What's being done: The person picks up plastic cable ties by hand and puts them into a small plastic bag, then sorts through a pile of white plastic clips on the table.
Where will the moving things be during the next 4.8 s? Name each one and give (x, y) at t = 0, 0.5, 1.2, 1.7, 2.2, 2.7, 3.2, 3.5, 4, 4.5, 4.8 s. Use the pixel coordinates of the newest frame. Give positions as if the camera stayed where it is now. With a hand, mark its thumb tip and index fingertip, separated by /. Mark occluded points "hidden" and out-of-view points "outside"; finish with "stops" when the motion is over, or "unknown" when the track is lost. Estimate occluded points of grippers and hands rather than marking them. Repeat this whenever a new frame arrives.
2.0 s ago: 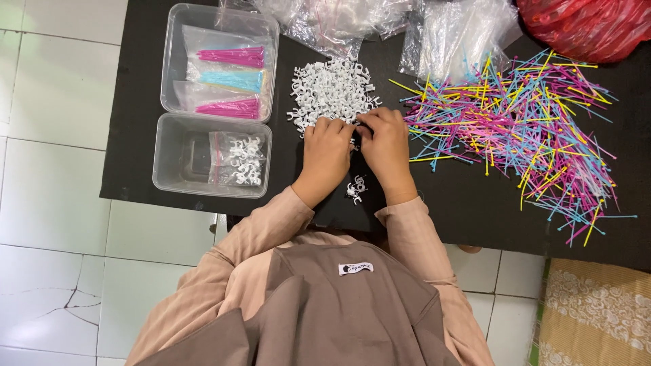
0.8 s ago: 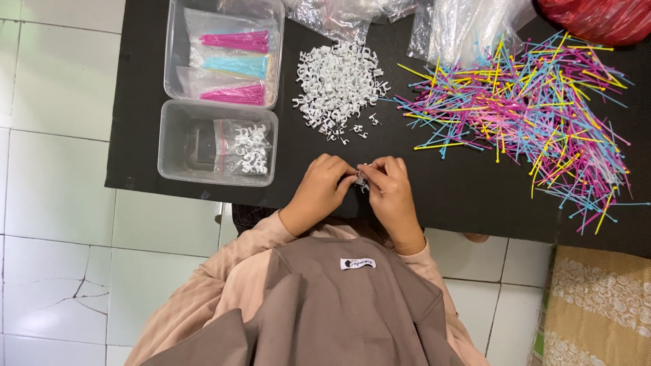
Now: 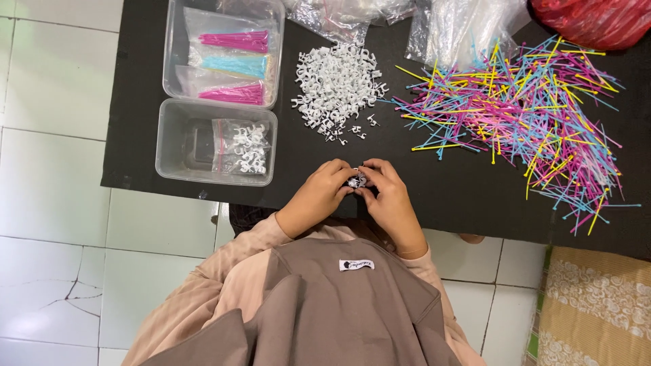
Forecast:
white plastic cable clip: hidden hidden (358, 109) (363, 118) (359, 170) (358, 174) hidden hidden hidden hidden hidden
white plastic cable clip: hidden hidden hidden hidden hidden hidden hidden hidden (356, 111) (362, 169) (357, 181)
left hand: (349, 189)/(354, 173) (357, 188)/(356, 171) (350, 129)/(353, 112) (360, 125)/(365, 103) (350, 172)/(351, 167) (350, 187)/(355, 167) (345, 135)/(344, 124) (339, 128)/(338, 119) (345, 125)/(346, 112) (357, 174)/(358, 169) (351, 190)/(350, 178)
right hand: (359, 190)/(359, 169) (370, 158)/(370, 144) (359, 120)/(364, 115) (364, 122)/(367, 116) (366, 165)/(363, 164) (363, 178)/(359, 168) (351, 123)/(352, 122) (343, 121)/(351, 119) (364, 112)/(363, 111) (366, 164)/(363, 163) (363, 181)/(361, 178)

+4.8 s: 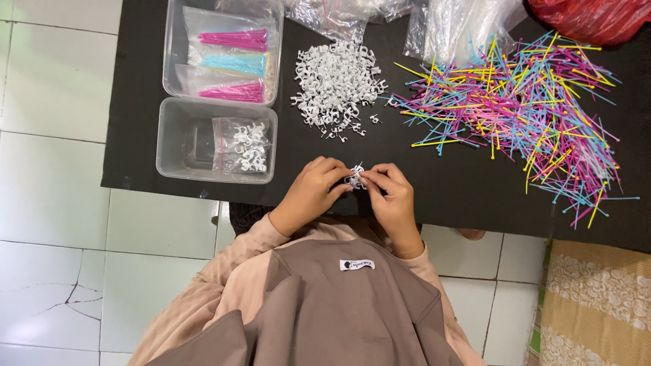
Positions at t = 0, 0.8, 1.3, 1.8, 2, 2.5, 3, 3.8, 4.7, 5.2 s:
white plastic cable clip: hidden hidden (350, 110) (356, 118) (357, 146) (360, 184) (361, 183) hidden hidden hidden
white plastic cable clip: hidden hidden hidden hidden hidden hidden hidden (374, 95) (386, 119) (370, 167)
left hand: (350, 187)/(349, 175) (353, 141)/(350, 124) (348, 139)/(350, 115) (355, 136)/(352, 116) (354, 153)/(359, 142) (357, 188)/(356, 185) (356, 178)/(354, 175) (363, 98)/(365, 95) (385, 124)/(384, 120) (367, 169)/(369, 167)
right hand: (362, 177)/(360, 174) (364, 130)/(362, 124) (354, 122)/(353, 112) (358, 124)/(357, 125) (358, 149)/(359, 150) (360, 185)/(362, 183) (374, 173)/(371, 170) (375, 106)/(372, 92) (387, 122)/(387, 122) (376, 166)/(372, 167)

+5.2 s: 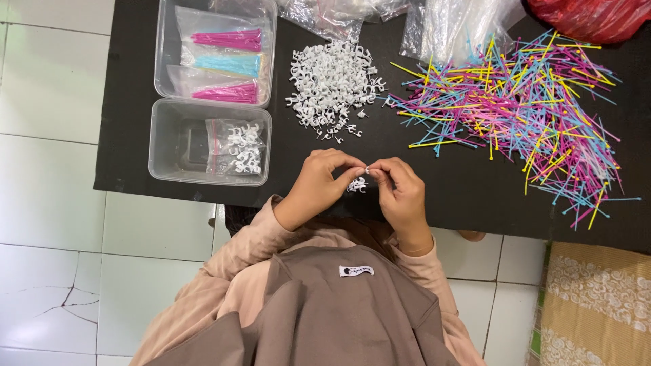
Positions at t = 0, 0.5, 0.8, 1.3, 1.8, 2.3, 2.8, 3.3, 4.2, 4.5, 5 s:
white plastic cable clip: (366, 169) (358, 182) hidden hidden hidden hidden hidden hidden hidden hidden hidden
white plastic cable clip: hidden hidden hidden (370, 96) (368, 95) (381, 112) (361, 174) hidden hidden hidden hidden
white plastic cable clip: hidden hidden hidden hidden hidden hidden hidden hidden hidden (337, 127) (351, 166)
left hand: (363, 171)/(365, 168) (351, 181)/(353, 178) (359, 148)/(358, 140) (362, 106)/(362, 99) (365, 101)/(367, 90) (376, 113)/(374, 112) (356, 178)/(358, 172) (346, 190)/(346, 173) (330, 139)/(330, 132) (332, 142)/(332, 135) (347, 169)/(350, 165)
right hand: (372, 168)/(369, 169) (362, 184)/(365, 182) (379, 150)/(380, 147) (370, 106)/(367, 88) (372, 93)/(370, 92) (387, 103)/(384, 103) (367, 172)/(364, 171) (369, 186)/(368, 170) (346, 128)/(339, 123) (340, 129)/(340, 125) (354, 168)/(350, 162)

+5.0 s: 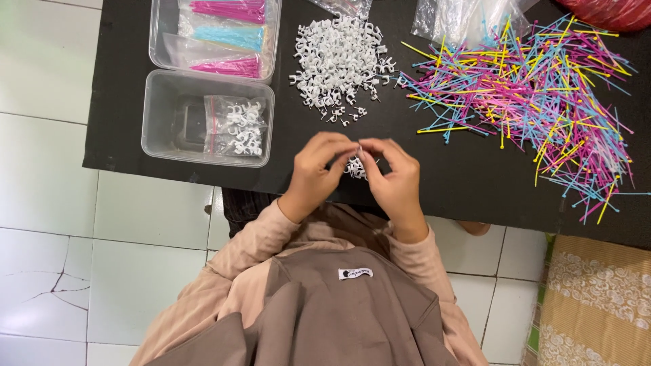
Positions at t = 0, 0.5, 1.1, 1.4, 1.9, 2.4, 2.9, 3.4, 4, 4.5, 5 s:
small clear zip bag: hidden hidden hidden hidden outside outside (384, 14) (375, 150) (373, 183) (367, 214) (356, 189)
left hand: (354, 151)/(357, 147) (365, 156)/(369, 148) (361, 53)/(356, 42) (348, 10)/outside (344, 9)/outside outside (388, 40)/outside (379, 156)/(382, 131) (359, 180)/(356, 178) (373, 221)/(386, 198) (372, 202)/(375, 167)
right hand: (361, 151)/(358, 144) (371, 162)/(375, 149) (384, 63)/(387, 52) (355, 32)/(353, 19) (340, 24)/(339, 15) outside (374, 41)/(399, 12) (386, 139)/(385, 136) (393, 172)/(392, 175) (372, 199)/(364, 206) (361, 209)/(363, 196)

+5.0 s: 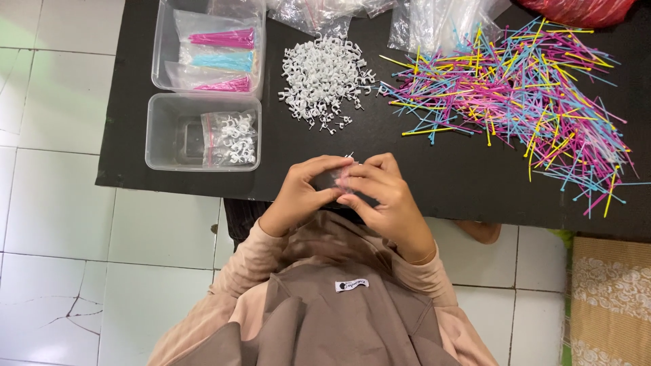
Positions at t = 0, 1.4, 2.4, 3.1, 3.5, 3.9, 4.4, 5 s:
small clear zip bag: (334, 181) (336, 183) (327, 162) (329, 161) (340, 169) (353, 177) (330, 165) (320, 162)
white plastic cable clip: hidden hidden (363, 164) (378, 156) (398, 164) (380, 180) hidden hidden
left hand: (352, 194)/(352, 161) (345, 187)/(350, 167) (341, 174)/(328, 143) (342, 174)/(331, 145) (354, 185)/(343, 153) (365, 193)/(357, 159) (346, 181)/(335, 151) (335, 174)/(323, 147)
right hand: (337, 197)/(338, 185) (345, 207)/(333, 182) (369, 166)/(362, 157) (382, 155)/(379, 152) (400, 165)/(399, 156) (378, 180)/(384, 175) (373, 164)/(371, 156) (363, 177)/(360, 167)

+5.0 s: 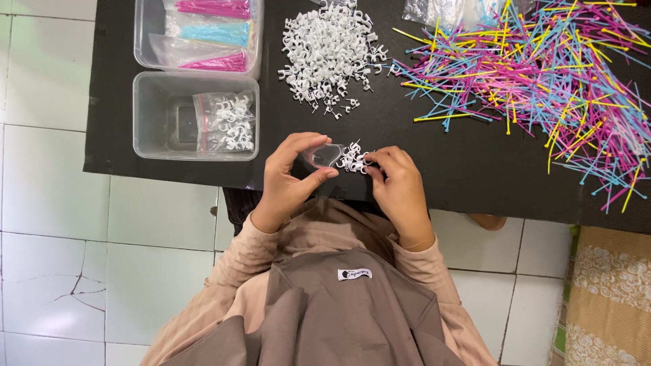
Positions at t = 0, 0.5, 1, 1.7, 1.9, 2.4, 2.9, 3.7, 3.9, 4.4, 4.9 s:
small clear zip bag: (323, 157) (326, 157) (357, 174) (325, 157) (328, 159) (357, 181) (361, 181) (328, 161) (329, 162) (359, 179) (351, 171)
white plastic cable clip: (364, 159) (368, 156) (377, 176) hidden hidden hidden hidden hidden hidden hidden hidden
white plastic cable clip: hidden hidden hidden (364, 166) (366, 165) (409, 173) hidden hidden hidden hidden hidden
white plastic cable clip: hidden hidden hidden hidden hidden hidden hidden (363, 159) (366, 157) (394, 182) hidden
left hand: (339, 169)/(326, 140) (343, 171)/(332, 140) (369, 188)/(363, 155) (343, 169)/(330, 139) (345, 170)/(334, 141) (370, 204)/(362, 159) (374, 203)/(368, 160) (345, 177)/(333, 142) (347, 178)/(335, 143) (371, 200)/(364, 159) (364, 190)/(355, 152)
right hand: (369, 168)/(366, 158) (370, 160)/(370, 160) (379, 176)/(399, 174) (364, 171)/(368, 166) (366, 167)/(368, 168) (410, 178)/(408, 178) (375, 187)/(380, 182) (367, 161)/(367, 161) (367, 159)/(368, 162) (398, 184)/(396, 184) (396, 160)/(395, 156)

